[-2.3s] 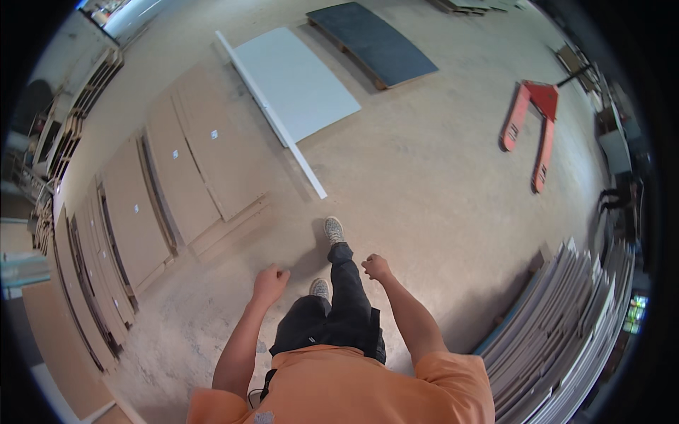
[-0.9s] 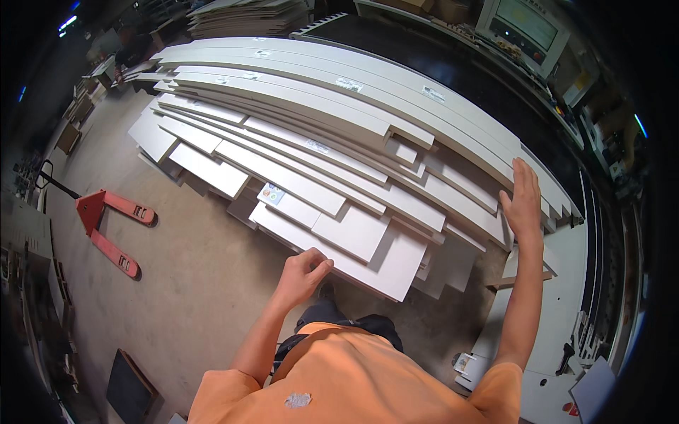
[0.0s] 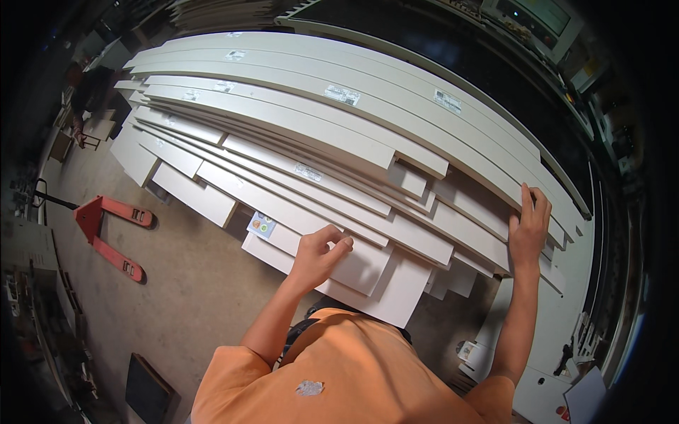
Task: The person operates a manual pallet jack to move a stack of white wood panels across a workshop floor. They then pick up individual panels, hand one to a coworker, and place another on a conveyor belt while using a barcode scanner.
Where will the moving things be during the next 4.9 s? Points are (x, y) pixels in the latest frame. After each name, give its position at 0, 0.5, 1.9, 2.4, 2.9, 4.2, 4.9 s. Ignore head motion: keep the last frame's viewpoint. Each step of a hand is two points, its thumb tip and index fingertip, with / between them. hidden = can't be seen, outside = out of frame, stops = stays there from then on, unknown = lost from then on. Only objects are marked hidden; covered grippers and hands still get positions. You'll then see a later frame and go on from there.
long narrow white strip: (334, 92) (313, 116) (326, 161) (308, 332) outside outside outside
left hand: (348, 241)/(345, 246) (337, 214)/(340, 220) (432, 237)/(427, 237) (408, 347)/(403, 338) outside outside outside
right hand: (523, 216)/(525, 184) (519, 246)/(521, 229) (429, 310)/(441, 292) (408, 338)/(415, 325) (374, 360)/(365, 359) outside outside

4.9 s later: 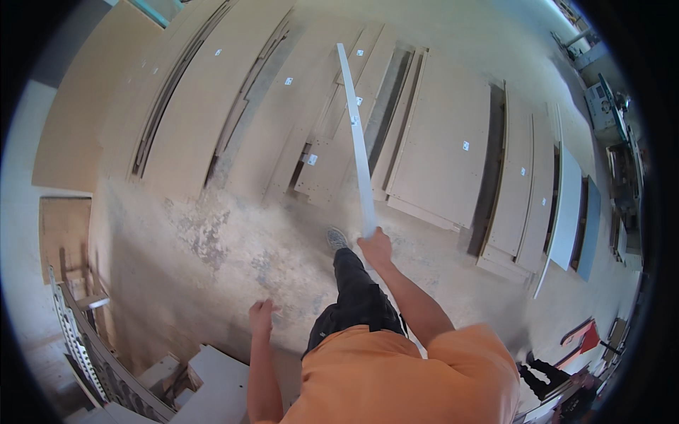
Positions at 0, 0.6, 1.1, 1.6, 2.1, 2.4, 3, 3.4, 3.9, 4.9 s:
stack of brown wood panels: (553, 387) (553, 387) (553, 387) (553, 387) (553, 387) (553, 387) (536, 365) (536, 373) (529, 378) (531, 378)
left hand: (270, 300)/(272, 307) (263, 274)/(259, 277) (367, 248)/(360, 244) (449, 331)/(446, 323) (509, 372)/(503, 367) (522, 360)/(513, 356) (541, 342)/(532, 344) (542, 355)/(535, 358) (536, 363)/(530, 364) (534, 357)/(527, 355)
right hand: (360, 241)/(374, 235) (334, 235)/(343, 232) (409, 375)/(404, 378) (408, 388)/(404, 388) (455, 410)/(448, 412) (495, 408)/(490, 414) (527, 388)/(519, 393) (531, 395)/(520, 402) (523, 403)/(512, 408) (518, 402)/(505, 407)

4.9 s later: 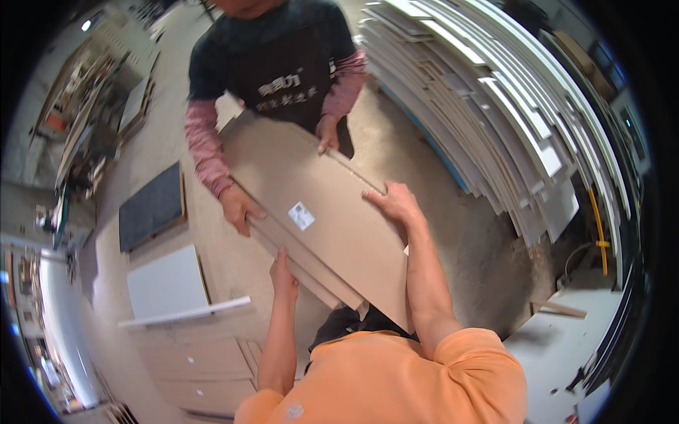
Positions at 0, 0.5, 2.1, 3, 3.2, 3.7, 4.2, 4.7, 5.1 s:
stack of brown wood panels: (313, 217) (389, 255) (595, 256) (551, 167) (536, 137) (563, 163) (601, 173) stops
narrow brown wood panel: (324, 223) (385, 265) (582, 269) (543, 167) (529, 136) (560, 170) (594, 179) (587, 182) (596, 179)
handheld barcode scanner: (578, 379) (578, 379) (578, 379) (578, 379) (564, 385) (541, 391) (598, 192) (565, 163) (562, 158)
left hand: (282, 248)/(291, 251) (322, 284)/(327, 291) (572, 254)/(564, 257) (542, 163)/(535, 165) (530, 130)/(525, 130) (553, 161)/(547, 165) (593, 206)/(590, 205) (577, 168)/(571, 162) (576, 163)/(571, 157)
right hand: (368, 196)/(389, 196) (422, 254)/(440, 256) (581, 308)/(576, 321) (583, 260)/(586, 261) (553, 372)/(559, 376) (510, 411)/(510, 414) (582, 216)/(586, 209) (589, 219)/(588, 223) (587, 216)/(586, 226)

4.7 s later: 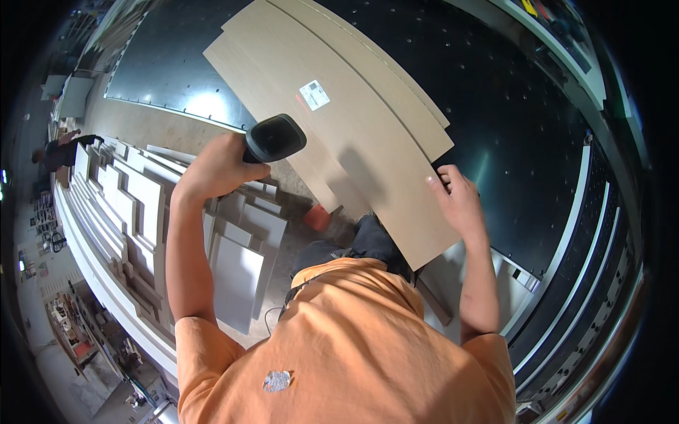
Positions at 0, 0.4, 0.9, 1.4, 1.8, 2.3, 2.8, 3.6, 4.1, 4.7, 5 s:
narrow brown wood panel: (345, 132) (343, 128) (331, 126) (349, 136) (349, 136) (346, 120) (320, 153) (361, 176) (368, 180) (367, 185) (368, 168)
handheld barcode scanner: (271, 141) (267, 127) (270, 126) (270, 162) (266, 158) (292, 188) (306, 181) (309, 161) (313, 171) (301, 163) (309, 146)
left hand: (262, 170)/(247, 165) (255, 156)/(244, 148) (263, 156)/(251, 150) (274, 176)/(282, 159) (274, 166)/(282, 154) (298, 202)/(302, 191) (318, 198)/(321, 184) (334, 170)/(333, 158) (346, 184)/(346, 172) (324, 172)/(326, 166) (329, 153)/(329, 140)
right hand: (432, 177)/(443, 173) (416, 178)/(433, 188) (424, 180)/(441, 191) (462, 152)/(457, 164) (449, 150)/(452, 157) (419, 168)/(430, 180) (427, 205)/(442, 212) (477, 284)/(481, 276) (479, 290)/(490, 277) (471, 284)/(481, 274) (456, 265)/(471, 248)

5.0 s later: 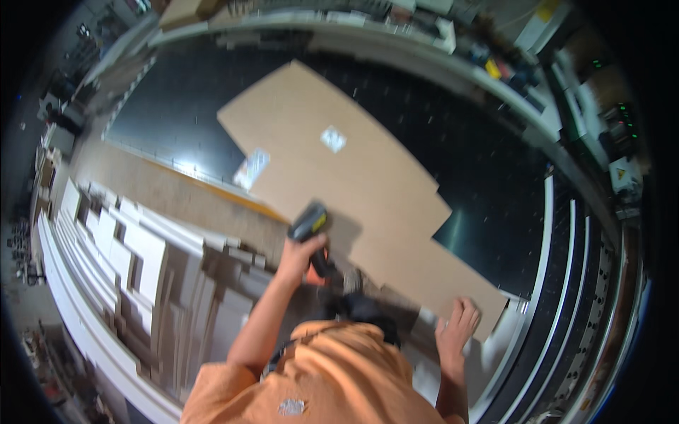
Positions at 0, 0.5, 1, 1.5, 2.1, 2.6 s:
narrow brown wood panel: (371, 244) (366, 259) (406, 222) (481, 257) (466, 194) (455, 153)
handheld barcode scanner: (311, 231) (321, 233) (340, 226) (363, 229) (277, 213) (213, 229)
left hand: (324, 239)/(320, 228) (334, 239)/(331, 236) (351, 235)/(350, 231) (370, 239)/(367, 235) (277, 217)/(281, 222) (214, 227)/(219, 234)
right hand: (446, 321)/(458, 302) (430, 296)/(434, 280) (456, 254)/(470, 258) (488, 292)/(482, 293) (467, 210)/(461, 213) (426, 180)/(425, 187)

